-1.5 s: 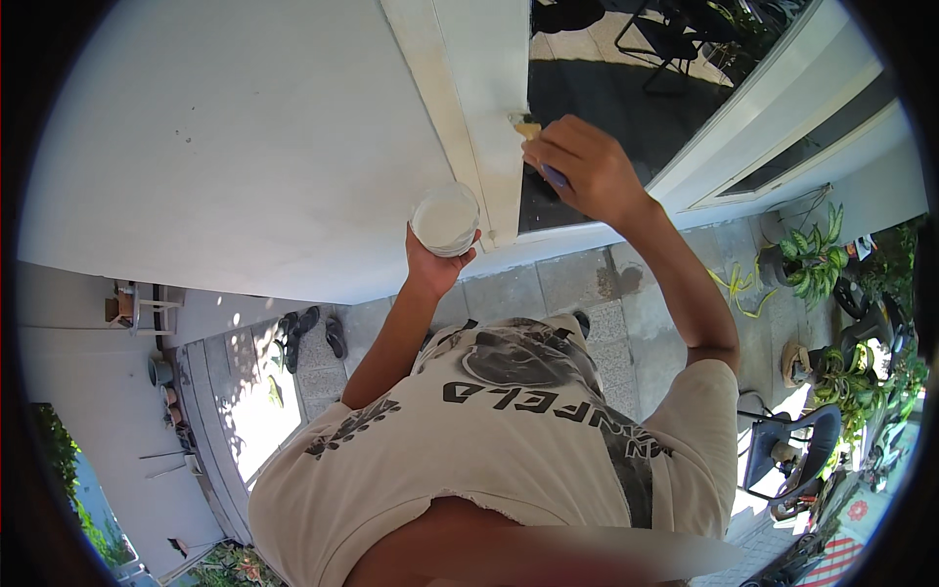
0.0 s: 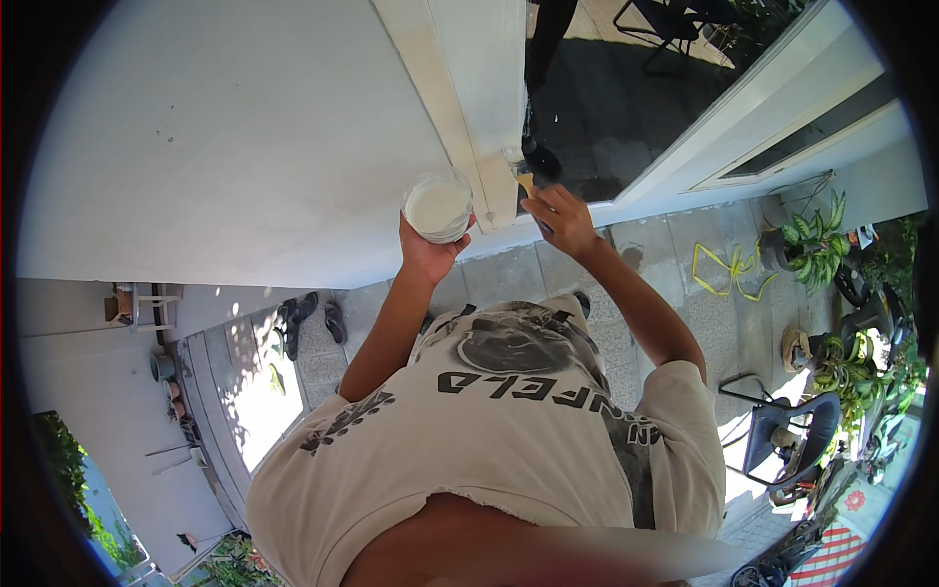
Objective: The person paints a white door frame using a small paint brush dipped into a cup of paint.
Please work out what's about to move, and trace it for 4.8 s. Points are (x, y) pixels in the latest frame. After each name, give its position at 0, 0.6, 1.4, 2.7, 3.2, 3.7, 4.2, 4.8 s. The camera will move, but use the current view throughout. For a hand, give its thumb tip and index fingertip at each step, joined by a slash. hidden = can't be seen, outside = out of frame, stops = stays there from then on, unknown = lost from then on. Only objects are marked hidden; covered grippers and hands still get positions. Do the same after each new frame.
small paint brush with purple-tipped wooden handle: (531, 191) (631, 28) (594, 87) (557, 145) (559, 143) (556, 153) (560, 161) (597, 52)
right hand: (536, 215)/(528, 202) (634, 42)/(643, 33) (588, 100)/(598, 86) (559, 163)/(563, 150) (564, 157)/(565, 147) (563, 151)/(561, 148) (573, 151)/(568, 154) (605, 37)/(599, 38)

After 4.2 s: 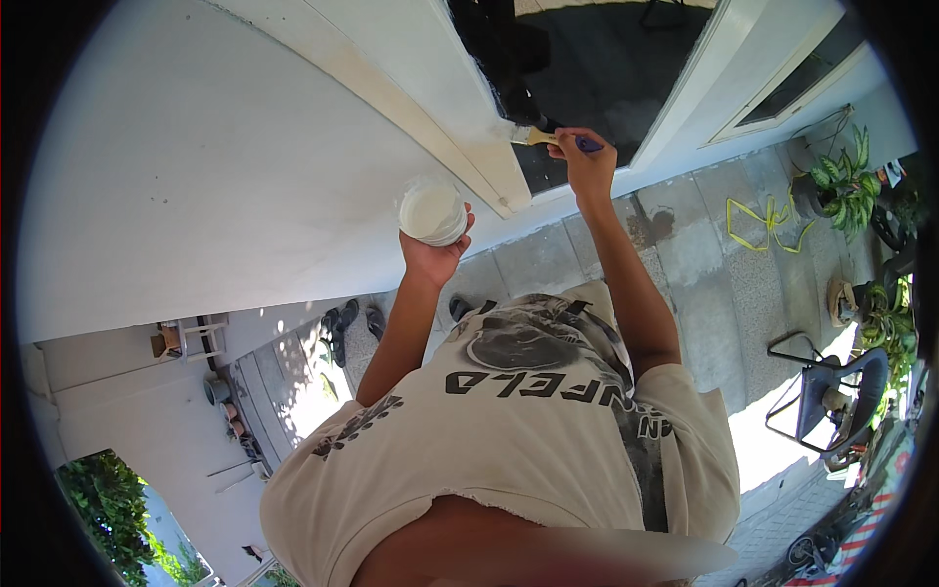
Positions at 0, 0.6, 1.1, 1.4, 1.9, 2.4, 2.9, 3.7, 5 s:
small paint brush with purple-tipped wooden handle: (549, 138) (540, 17) outside (542, 101) (522, 27) outside (542, 140) (445, 2) (471, 89)
right hand: (560, 125)/(556, 129) outside/(540, 1) (545, 8)/outside (552, 119)/(548, 104) (538, 41)/(522, 28) outside (548, 152)/(545, 140) (485, 54)/(452, 37) (492, 112)/(473, 103)

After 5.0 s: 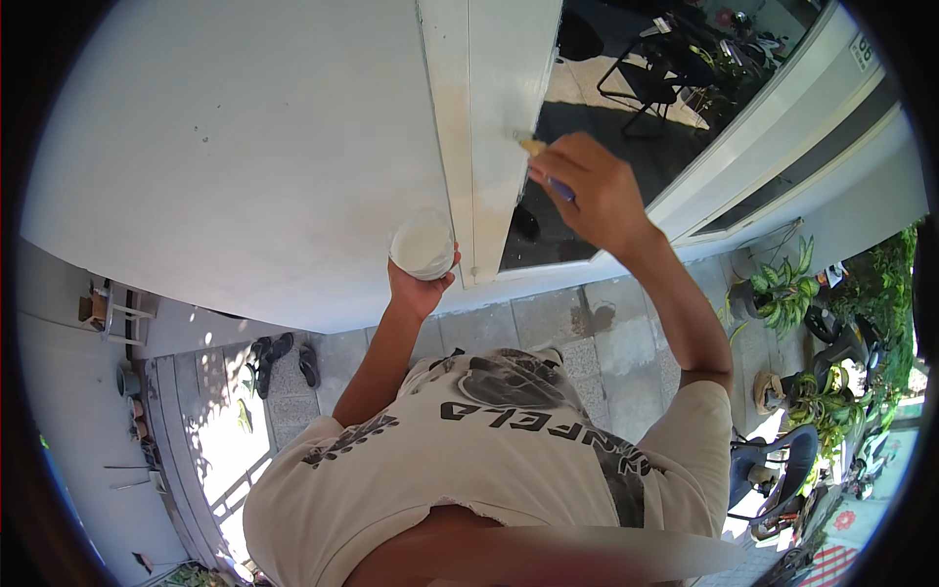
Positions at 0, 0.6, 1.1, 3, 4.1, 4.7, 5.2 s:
small paint brush with purple-tipped wooden handle: (540, 158) (520, 221) (551, 178) (521, 213) hidden outside outside
right hand: (546, 182)/(541, 170) (528, 249)/(516, 235) (550, 206)/(542, 196) (526, 232)/(518, 221) unknown

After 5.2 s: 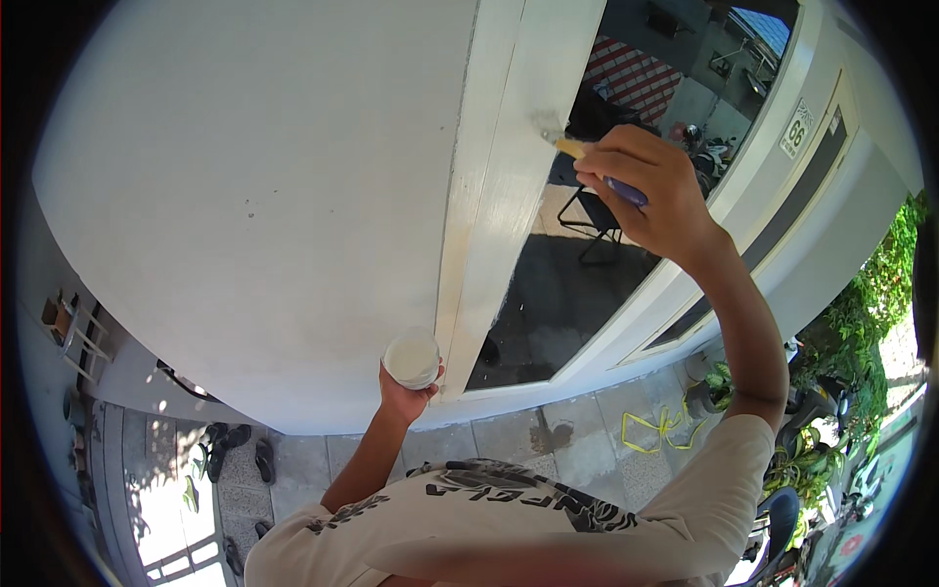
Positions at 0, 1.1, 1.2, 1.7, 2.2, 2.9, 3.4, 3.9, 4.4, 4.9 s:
small paint brush with purple-tipped wooden handle: (587, 160) (464, 369) (462, 374) (464, 370) (474, 369) (466, 378) (483, 355) (513, 245) (486, 293) (478, 318)
plastic cup of white paint: (412, 360) (451, 384) (450, 383) (447, 381) (445, 374) (433, 376) (431, 382) (405, 379) (396, 380) (390, 380)
left hand: (387, 350)/(422, 346) (420, 359)/(453, 355) (419, 358)/(452, 354) (415, 358)/(449, 354) (412, 355)/(448, 354) (399, 359)/(431, 357) (397, 364)/(426, 362) (376, 366)/(403, 363) (367, 371)/(399, 366) (364, 373)/(394, 368)
right hand: (589, 175)/(588, 164) (457, 372)/(465, 361) (456, 376)/(465, 365) (458, 374)/(466, 364) (473, 372)/(480, 361) (468, 386)/(473, 374) (488, 359)/(493, 347) (511, 258)/(515, 236) (487, 308)/(485, 291) (477, 324)/(477, 310)

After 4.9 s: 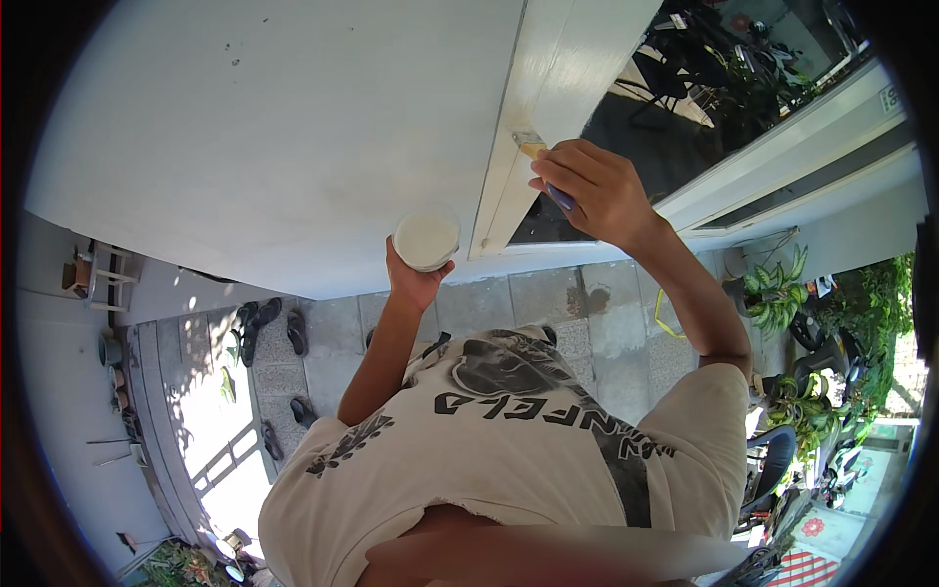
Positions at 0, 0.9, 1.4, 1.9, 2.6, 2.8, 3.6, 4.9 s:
small paint brush with purple-tipped wooden handle: (544, 166) (600, 41) (614, 30) (614, 46) (626, 19) (540, 124) (580, 51) (644, 58)
right hand: (541, 174)/(545, 156) (578, 74)/(595, 55) (600, 55)/(614, 28) (609, 73)/(620, 49) (599, 45)/(620, 26) (539, 140)/(543, 126) (575, 73)/(580, 51) (623, 76)/(641, 67)

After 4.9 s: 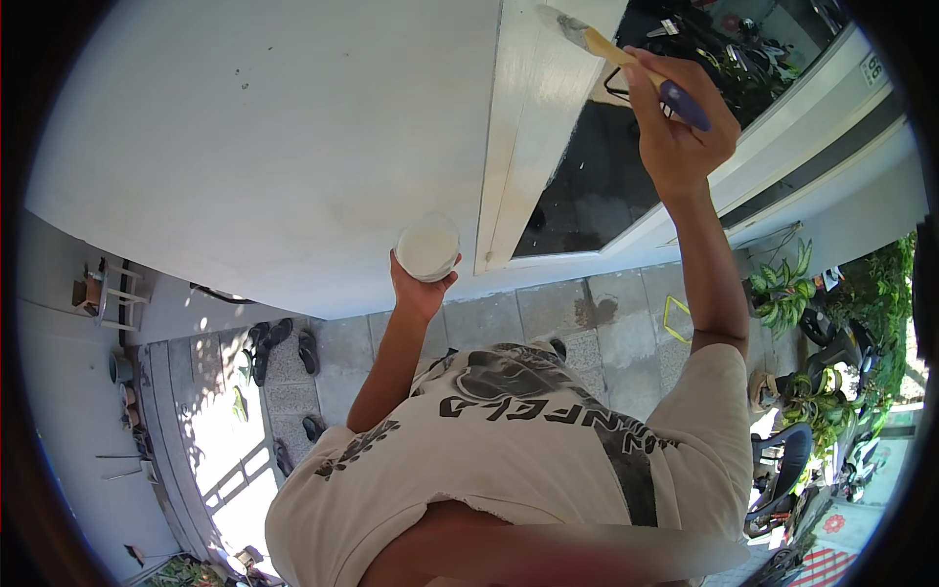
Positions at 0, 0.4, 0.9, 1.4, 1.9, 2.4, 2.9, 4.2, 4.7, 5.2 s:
small paint brush with purple-tipped wooden handle: (622, 62) (627, 61) (605, 52) (579, 84) (559, 119) (545, 161) (528, 196) (556, 78) (583, 53) (560, 111)
right hand: (604, 81)/(619, 70) (627, 62)/(650, 72) (603, 54)/(624, 63) (572, 88)/(592, 97) (555, 129)/(573, 137) (539, 166)/(554, 173) (524, 199)/(534, 201) (551, 110)/(557, 95) (570, 70)/(582, 52) (560, 135)/(561, 116)

